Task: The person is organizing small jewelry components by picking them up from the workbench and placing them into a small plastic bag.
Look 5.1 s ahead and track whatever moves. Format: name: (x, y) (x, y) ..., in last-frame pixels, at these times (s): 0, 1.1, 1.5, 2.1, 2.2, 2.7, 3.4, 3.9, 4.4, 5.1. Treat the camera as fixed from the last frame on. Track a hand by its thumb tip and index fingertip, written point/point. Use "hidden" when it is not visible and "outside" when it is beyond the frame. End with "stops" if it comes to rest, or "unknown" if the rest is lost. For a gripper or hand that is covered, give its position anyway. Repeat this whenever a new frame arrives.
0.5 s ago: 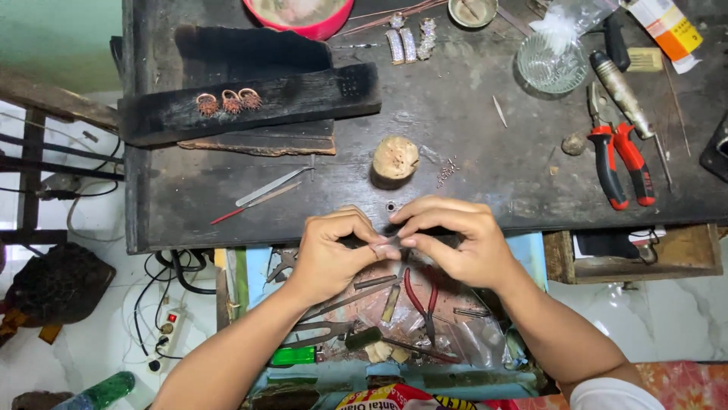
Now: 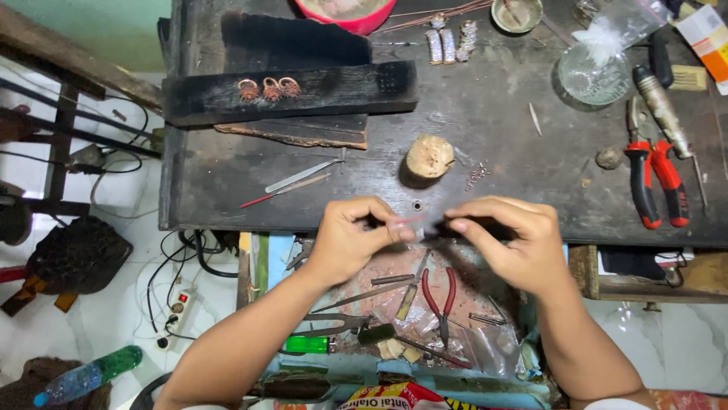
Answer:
small clear plastic zip bag: (423, 227) (405, 208) (410, 231) (424, 229) (422, 227) (411, 240) (438, 247) (448, 292) stops
bunch of three copper rings: (270, 89) (270, 89) (270, 89) (270, 89) (270, 89) (270, 89) (270, 89) (270, 89) (248, 90) (580, 75)
left hand: (414, 234)/(402, 228) (397, 207)/(387, 202) (407, 220)/(398, 211) (416, 228)/(413, 220) (417, 227)/(412, 220) (419, 236)/(419, 237) (413, 237)/(415, 229) (401, 234)/(398, 240) (394, 240)/(383, 243) (411, 235)/(416, 230)
right hand: (454, 222)/(451, 219) (467, 267)/(466, 252) (441, 241)/(445, 212) (439, 213)/(446, 182) (442, 215)/(446, 195) (421, 239)/(425, 236) (438, 271)/(446, 277) (283, 158)/(260, 117) (249, 103)/(243, 93) (570, 80)/(577, 64)

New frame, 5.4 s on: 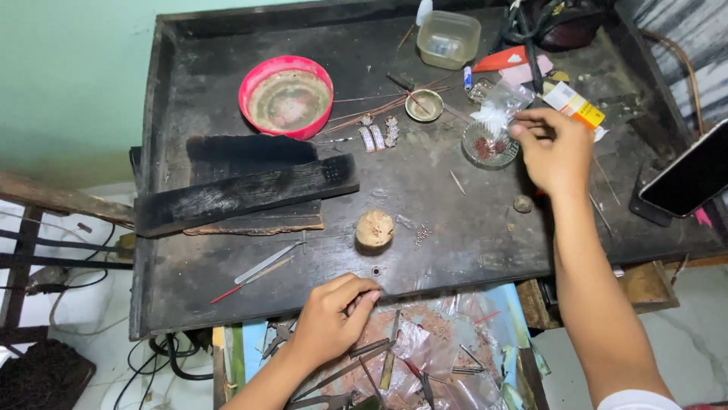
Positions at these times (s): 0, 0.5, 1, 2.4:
silver metal tweezers: (267, 262) (267, 262) (267, 262) (399, 303)
left hand: (376, 296)/(379, 289) (380, 293)/(382, 285) (318, 260)/(322, 249) (425, 315)/(411, 285)
right hand: (514, 129)/(515, 118) (448, 233)/(441, 222) (434, 239)/(438, 226) (457, 242)/(437, 229)

